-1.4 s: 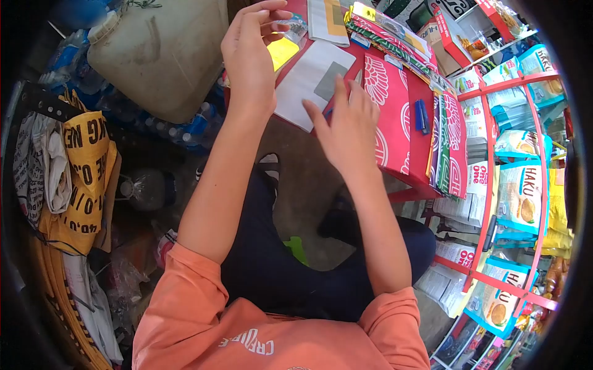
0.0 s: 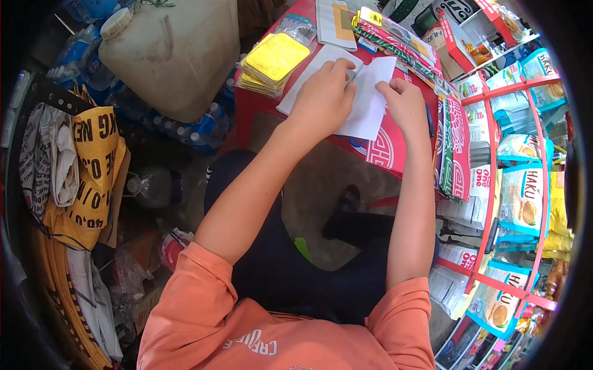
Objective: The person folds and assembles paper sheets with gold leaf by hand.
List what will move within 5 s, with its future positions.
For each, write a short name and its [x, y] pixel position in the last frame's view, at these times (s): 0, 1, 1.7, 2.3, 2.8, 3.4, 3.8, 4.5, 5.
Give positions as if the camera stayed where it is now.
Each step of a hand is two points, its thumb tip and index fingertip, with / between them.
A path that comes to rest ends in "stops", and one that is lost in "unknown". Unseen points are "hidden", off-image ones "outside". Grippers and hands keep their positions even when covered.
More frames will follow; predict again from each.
white paper sheet with silver patch: [367, 97] [402, 113] [411, 135] [395, 131] [419, 133] [408, 151] [425, 154] stops
left hand: [354, 87]/[349, 68] [357, 102]/[355, 82] [384, 127]/[382, 109] [375, 101]/[371, 84] [390, 114]/[372, 141] [406, 127]/[395, 137] [417, 155]/[409, 157] [415, 135]/[408, 137] [414, 138]/[411, 138]
right hand: [379, 85]/[382, 94] [432, 126]/[429, 132] [439, 129]/[425, 127] [366, 170]/[379, 141] [400, 159]/[408, 151] [423, 155]/[440, 137] [435, 147]/[426, 139] [423, 151]/[416, 143] [430, 149]/[425, 139]

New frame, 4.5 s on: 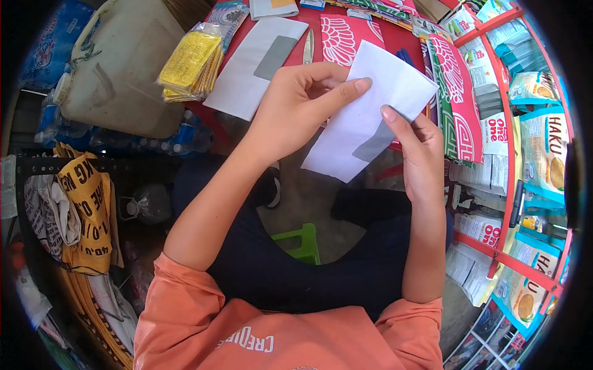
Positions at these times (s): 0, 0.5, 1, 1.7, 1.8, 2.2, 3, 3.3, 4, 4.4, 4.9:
white paper sheet with silver patch: [372, 113] [375, 114] [371, 114] [372, 120] [371, 121] [373, 124] [386, 135] [391, 122] [381, 107] [380, 107] [358, 89]
left hand: [361, 91]/[358, 97] [362, 96]/[364, 97] [360, 84]/[360, 82] [357, 85]/[360, 79] [356, 83]/[359, 76] [357, 85]/[361, 78] [377, 125]/[372, 124] [377, 121]/[370, 122] [362, 92]/[360, 98] [361, 87]/[361, 91] [321, 44]/[322, 69]
right hand: [387, 111]/[381, 101] [397, 106]/[392, 93] [391, 109]/[387, 95] [394, 107]/[391, 97] [397, 106]/[393, 98] [415, 103]/[410, 95] [446, 101]/[442, 93] [437, 98]/[432, 87] [368, 127]/[367, 120] [364, 131]/[364, 119] [349, 144]/[350, 132]

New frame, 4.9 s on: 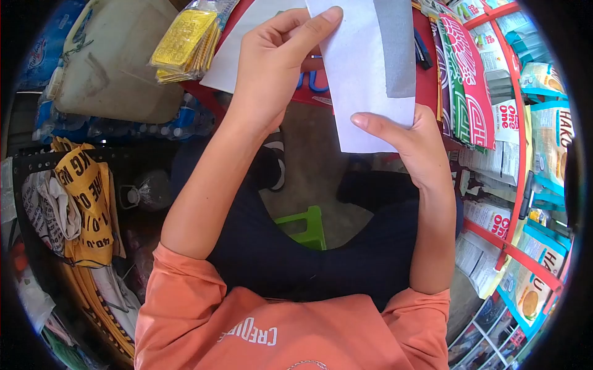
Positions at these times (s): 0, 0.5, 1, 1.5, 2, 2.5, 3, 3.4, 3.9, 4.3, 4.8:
white paper sheet with silver patch: [369, 60] [360, 49] [343, 31] [334, 21] [330, 19] [329, 23] [322, 34] [372, 70] [379, 77] [381, 75] [374, 67]
left hand: [326, 10]/[328, 37] outside/[310, 16] outside outside/[296, 0] outside outside outside/[291, 1] [357, 40]/[358, 52] [373, 48]/[364, 61] [367, 46]/[346, 68] [357, 36]/[336, 54]
right hand: [359, 121]/[359, 109] [356, 124]/[358, 112] [339, 117]/[342, 108] [345, 106]/[347, 103] [340, 108]/[346, 102] [331, 116]/[340, 107] [411, 138]/[358, 86] [386, 97]/[378, 79] [377, 93]/[375, 81] [378, 92]/[375, 78] [389, 88]/[381, 86]

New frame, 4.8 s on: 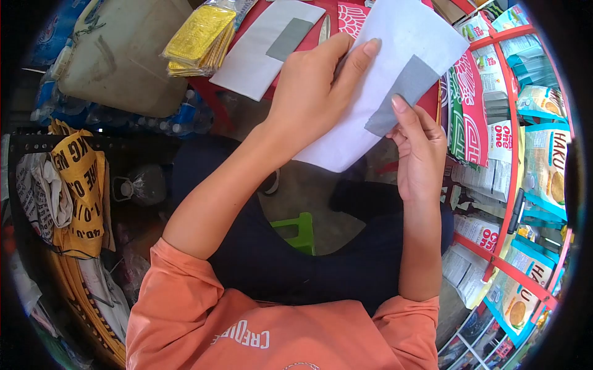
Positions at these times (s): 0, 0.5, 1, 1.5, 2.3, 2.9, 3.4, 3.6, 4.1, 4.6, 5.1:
white paper sheet with silver patch: [385, 83] [379, 80] [363, 70] [351, 59] [380, 77] [370, 76] [365, 73] [362, 70] [354, 67] [338, 61] [325, 53]
left hand: [374, 53]/[350, 68] [371, 47]/[341, 70] [344, 21]/[350, 59] [315, 18]/[336, 35] [361, 36]/[344, 63] [353, 32]/[340, 59] [353, 25]/[336, 57] [346, 23]/[335, 58] [342, 15]/[325, 56] [322, 5]/[314, 40] outside/[309, 23]
right hand: [396, 104]/[388, 102] [401, 103]/[395, 102] [350, 139]/[346, 125] [335, 146]/[333, 134] [392, 110]/[389, 107] [376, 117]/[376, 119] [365, 124]/[370, 129] [363, 127]/[369, 136] [350, 139]/[353, 139] [343, 148]/[344, 144] [336, 154]/[339, 148]

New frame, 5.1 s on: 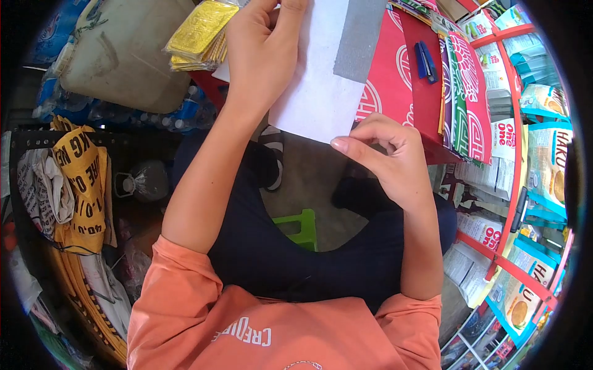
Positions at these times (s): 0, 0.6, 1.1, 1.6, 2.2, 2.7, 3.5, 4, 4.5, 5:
white paper sheet with silver patch: [328, 46] [355, 62] [394, 88] [399, 97] [401, 102] [403, 109] [389, 77] [368, 69] [360, 71] [360, 71]
left hand: outside/[313, 17] [334, 8]/[334, 30] [386, 47]/[367, 79] [395, 60]/[376, 85] [397, 74]/[379, 98] [405, 86]/[384, 105] [373, 36]/[353, 27] outside outside outside
right hand: [340, 148]/[342, 142] [382, 115]/[378, 97] [431, 98]/[418, 84] [432, 95]/[420, 81] [460, 94]/[448, 78] [482, 100]/[467, 84] [416, 89]/[415, 90] [357, 11]/outside outside outside

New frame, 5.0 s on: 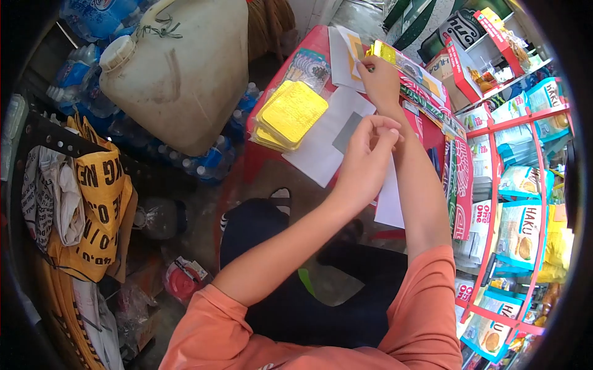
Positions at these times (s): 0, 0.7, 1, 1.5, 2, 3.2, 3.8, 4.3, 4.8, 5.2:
white paper sheet with orange and gold patch: [349, 55] [373, 57] [371, 57] [409, 52] [429, 170] [406, 185] [428, 197] [428, 197] [427, 182] [414, 164]
left hand: [394, 131]/[398, 129] [383, 97]/[374, 78] [383, 97]/[373, 73] [379, 92]/[369, 75] [417, 136]/[417, 151] [422, 169]/[412, 169] [444, 200]/[441, 194] [444, 192]/[437, 198] [438, 170]/[434, 180] [424, 139]/[423, 144]
right hand: [359, 65]/[361, 65] [383, 43]/[386, 59] [383, 48]/[390, 50] [433, 48]/[437, 54] [456, 194]/[452, 196] [442, 192]/[440, 177] [456, 190]/[448, 179] [453, 192]/[448, 180] [432, 203]/[426, 191] [410, 212]/[404, 201]

